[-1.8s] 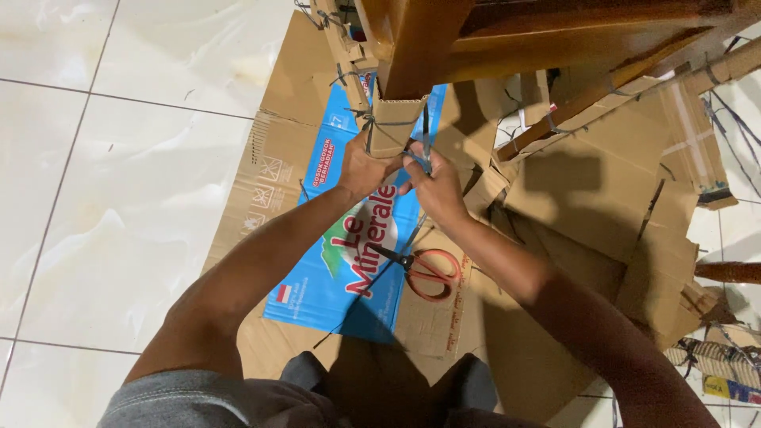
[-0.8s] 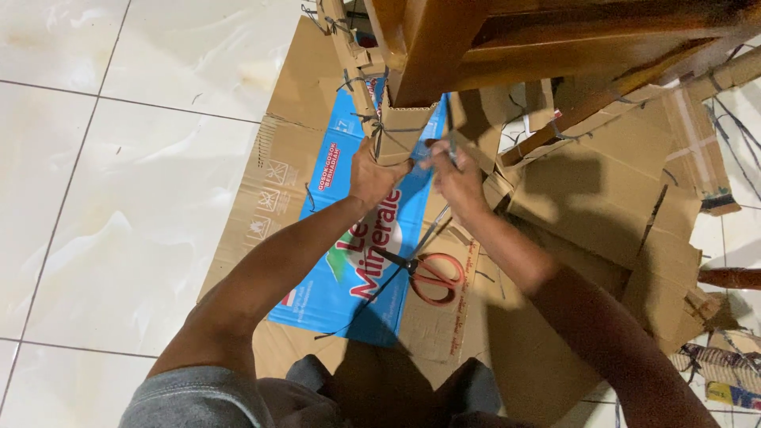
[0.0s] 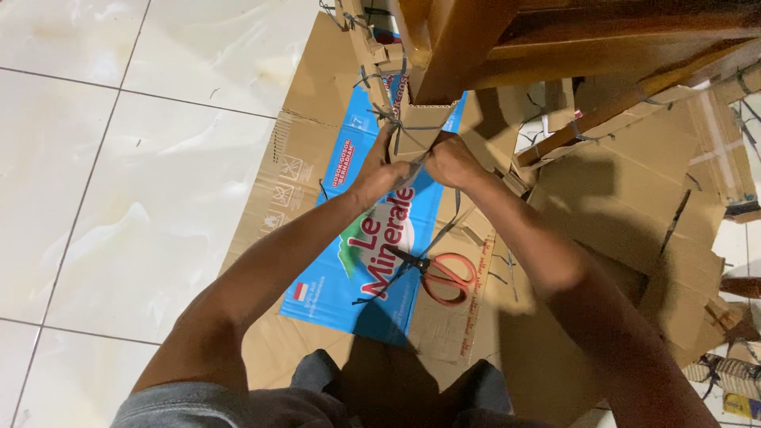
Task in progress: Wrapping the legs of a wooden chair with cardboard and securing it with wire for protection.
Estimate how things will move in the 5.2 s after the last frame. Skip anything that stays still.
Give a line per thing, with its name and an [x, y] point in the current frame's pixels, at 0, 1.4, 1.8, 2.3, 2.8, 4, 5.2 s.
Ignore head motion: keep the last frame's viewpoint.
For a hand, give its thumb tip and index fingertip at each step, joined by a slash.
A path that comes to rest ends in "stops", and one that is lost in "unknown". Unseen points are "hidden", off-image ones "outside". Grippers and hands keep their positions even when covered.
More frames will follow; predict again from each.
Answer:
long dark plastic string: [435, 166] [397, 180] [394, 192] [388, 206] [391, 180] [405, 186] [400, 181]
left hand: [410, 170]/[403, 121] [391, 166]/[395, 180] [397, 172]/[402, 183] [391, 172]/[396, 184] [389, 179]/[391, 190] [398, 176]/[397, 185] [394, 179]/[395, 192]
right hand: [413, 144]/[425, 160] [405, 191]/[402, 195] [398, 212]/[393, 214] [389, 225]/[392, 234] [393, 168]/[391, 172] [414, 200]/[419, 193] [405, 183]/[402, 178]

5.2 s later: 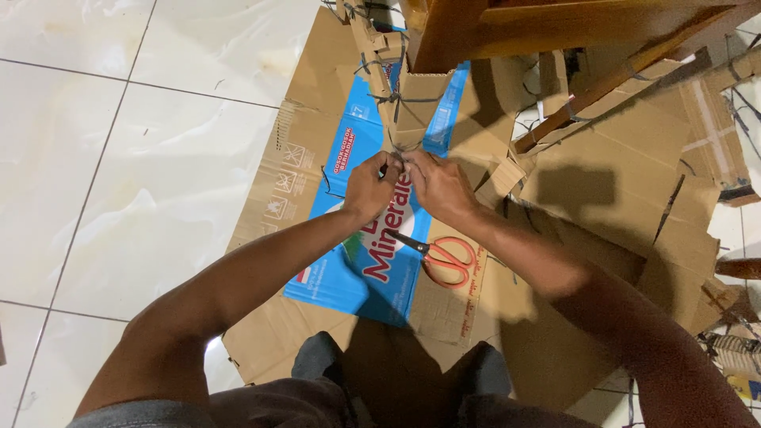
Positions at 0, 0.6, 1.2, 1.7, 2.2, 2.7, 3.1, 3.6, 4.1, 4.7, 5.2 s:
long dark plastic string: [400, 162] [405, 192] [411, 198] [400, 160] [401, 162] [397, 158] [400, 153] [400, 157] [400, 155] [398, 154] [403, 158]
left hand: [394, 160]/[396, 174] [393, 161]/[398, 169] [400, 158]/[400, 167] [397, 155]/[399, 165] [397, 166]/[401, 171] [390, 149]/[400, 159] [389, 137]/[403, 150] [396, 166]/[398, 172] [381, 142]/[374, 156] [371, 119]/[378, 136] [377, 126]/[378, 148]
right hand: [405, 163]/[401, 158] [442, 245]/[429, 239] [450, 280]/[440, 278] [401, 177]/[409, 159] [416, 158]/[402, 152] [409, 156]/[406, 160] [416, 152]/[411, 163] [408, 160]/[408, 168] [416, 156]/[415, 148] [419, 164]/[407, 160] [424, 169]/[416, 163]

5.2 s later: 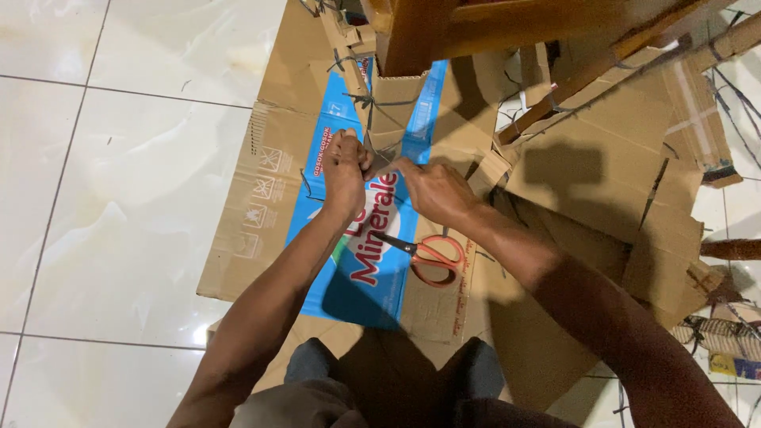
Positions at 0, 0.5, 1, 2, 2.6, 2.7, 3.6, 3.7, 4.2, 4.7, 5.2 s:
long dark plastic string: [383, 163] [385, 159] [382, 161] [380, 161] [376, 162] [375, 162] [367, 154] stops
left hand: [353, 130]/[356, 154] [356, 103]/[362, 124] [355, 106]/[363, 125] [359, 107]/[366, 127] [337, 142]/[345, 156] [340, 150]/[351, 162] [365, 152]/[365, 161] stops
right hand: [406, 174]/[397, 167] [418, 160]/[406, 155] [404, 167]/[399, 170] [396, 171]/[385, 167] [402, 161]/[389, 157] [395, 160]/[382, 150] [372, 157]/[368, 155] [372, 156]/[368, 155] [370, 150]/[368, 149] stops

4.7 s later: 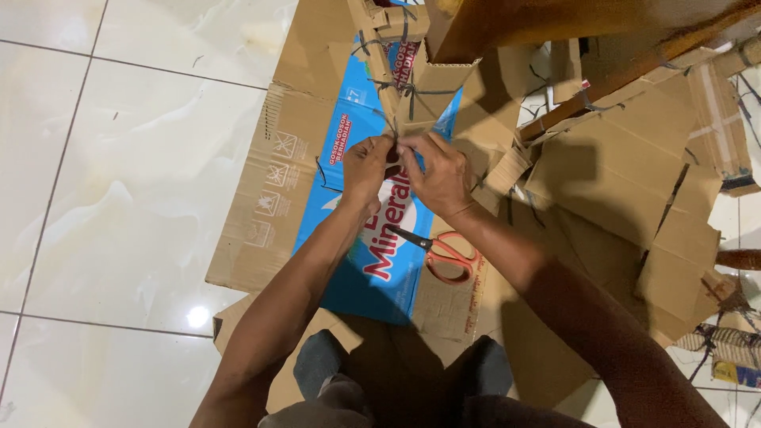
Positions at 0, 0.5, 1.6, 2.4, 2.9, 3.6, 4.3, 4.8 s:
long dark plastic string: [396, 140] [397, 140] [398, 141] [399, 142] [400, 144] [407, 147] [405, 157] [402, 174]
left hand: [391, 138]/[391, 157] [392, 138]/[394, 154] [389, 149]/[393, 135] [389, 148]/[393, 143] [385, 141]/[391, 140] [384, 131]/[390, 131] [395, 125]/[393, 130] [401, 163]/[402, 164]
right hand: [404, 143]/[400, 143] [401, 140]/[404, 138] [404, 144]/[404, 140] [403, 143]/[401, 144] [412, 152]/[413, 149] [432, 166]/[420, 157] [419, 190]/[405, 183] [421, 240]/[412, 235]

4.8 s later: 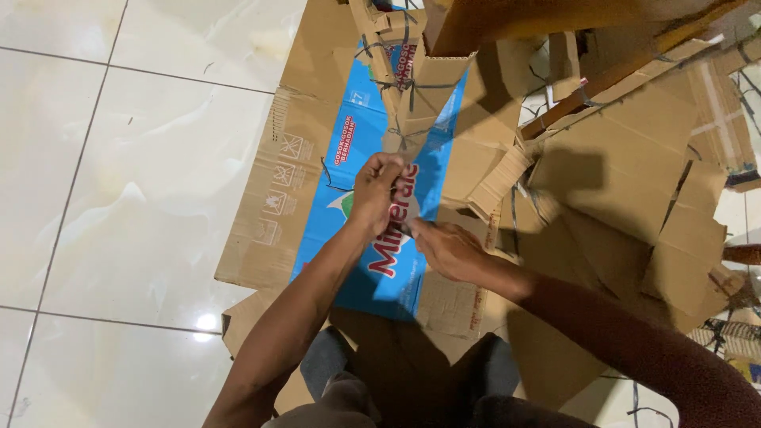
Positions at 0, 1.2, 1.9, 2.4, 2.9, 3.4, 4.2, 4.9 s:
orange-handled scissors: hidden [446, 251] [439, 218] [424, 208] [422, 206] [422, 244] stops
long dark plastic string: [401, 172] [379, 189] [378, 186] [380, 187] [379, 187] [373, 239] [380, 234] [504, 215]
left hand: [400, 162]/[400, 163] [379, 177]/[384, 180] [375, 176]/[383, 171] [375, 176]/[384, 172] [375, 176]/[383, 172] [363, 194]/[367, 192] [377, 220]/[377, 220] [357, 215]/[365, 210]
right hand: [420, 237]/[411, 232] [444, 267]/[443, 249] [442, 238]/[433, 206] [428, 213]/[417, 194] [426, 207]/[417, 191] [438, 256]/[430, 238] [423, 247]/[425, 252] [516, 223]/[511, 218]

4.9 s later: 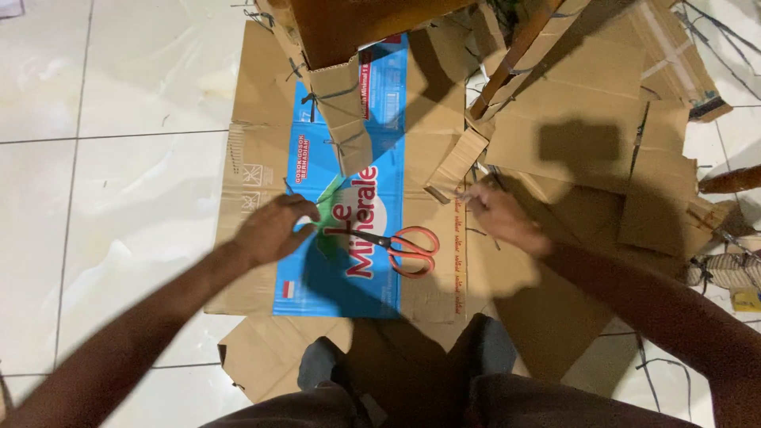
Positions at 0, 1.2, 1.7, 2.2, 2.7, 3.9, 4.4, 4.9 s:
long dark plastic string: [458, 196] [378, 171] [356, 170] [363, 168] [361, 169] [351, 161] [355, 156] [357, 158]
left hand: [311, 226]/[318, 220] [352, 160]/[342, 135] [356, 163]/[344, 138] [370, 167]/[370, 154] [362, 174]/[365, 156] [342, 165]/[322, 118] [337, 150]/[339, 139] [332, 160]/[329, 147]
right hand: [469, 201]/[466, 198] [386, 191]/[379, 184] [355, 169]/[357, 148] [361, 159]/[362, 147] [358, 159]/[364, 153] [354, 158]/[357, 154] [355, 152]/[357, 146] [372, 147]/[379, 144]

